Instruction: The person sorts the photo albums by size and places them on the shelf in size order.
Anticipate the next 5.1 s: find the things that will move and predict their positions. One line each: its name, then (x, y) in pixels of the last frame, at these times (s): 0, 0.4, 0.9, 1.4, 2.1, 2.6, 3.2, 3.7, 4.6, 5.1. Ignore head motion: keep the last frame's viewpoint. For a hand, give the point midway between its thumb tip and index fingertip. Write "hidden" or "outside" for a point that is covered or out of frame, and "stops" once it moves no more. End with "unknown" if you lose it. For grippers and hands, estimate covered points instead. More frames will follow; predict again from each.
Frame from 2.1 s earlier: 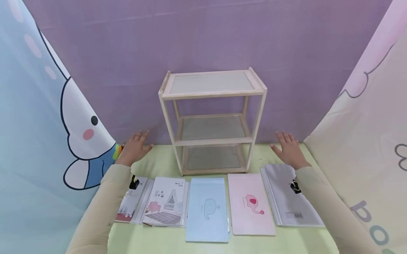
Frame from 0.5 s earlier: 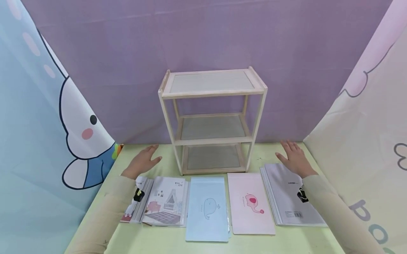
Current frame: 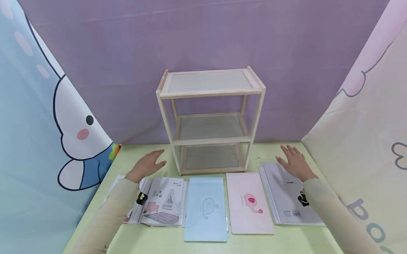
left hand: (163, 156) (168, 159) (173, 160) (177, 169) (192, 174) (200, 175) (212, 179) (227, 185) (243, 195) (251, 195)
right hand: (279, 152) (280, 156) (281, 160) (285, 164) (293, 170) (301, 172) (306, 176) (313, 180) (316, 182) (313, 184)

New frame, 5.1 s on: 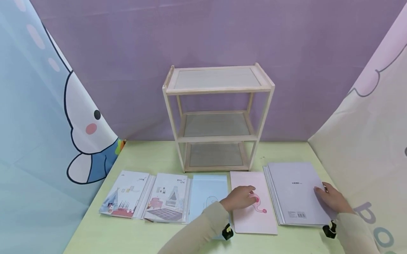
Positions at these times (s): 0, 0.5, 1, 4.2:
left hand: (255, 195) (264, 197) (270, 200) unknown

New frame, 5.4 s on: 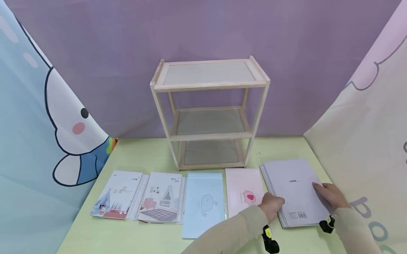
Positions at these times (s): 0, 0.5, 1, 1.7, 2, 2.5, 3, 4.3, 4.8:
stack of large white photo albums: (293, 192) (294, 192) (296, 193) (298, 193) (298, 190) (293, 186) (291, 185) (286, 191) (268, 189)
right hand: (315, 187) (315, 188) (316, 190) (320, 190) (320, 189) (316, 187) (313, 188) (312, 194) (296, 191)

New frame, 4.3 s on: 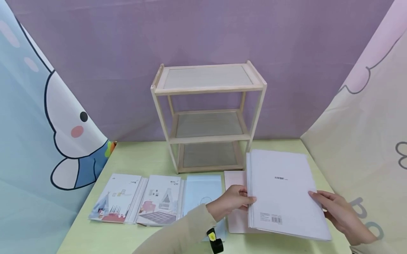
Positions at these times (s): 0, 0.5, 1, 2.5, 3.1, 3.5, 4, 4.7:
stack of large white photo albums: (284, 192) (266, 190) (250, 187) (228, 172) (224, 167) (223, 164) (224, 161) (223, 153)
left hand: (255, 200) (237, 199) (222, 195) (196, 181) (190, 176) (188, 175) (188, 174) (186, 169)
right hand: (309, 195) (294, 192) (279, 190) (262, 176) (258, 171) (257, 169) (260, 166) (262, 159)

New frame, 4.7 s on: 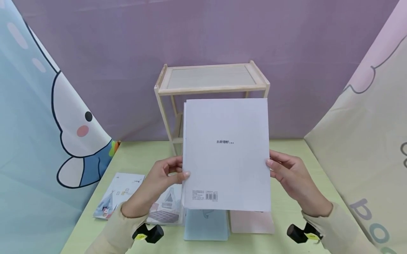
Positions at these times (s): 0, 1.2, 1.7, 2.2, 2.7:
stack of large white photo albums: (226, 153) (227, 134) (225, 125) (225, 116) (226, 107)
left hand: (189, 168) (186, 151) (184, 141) (183, 132) (183, 124)
right hand: (265, 159) (267, 138) (265, 128) (266, 118) (266, 108)

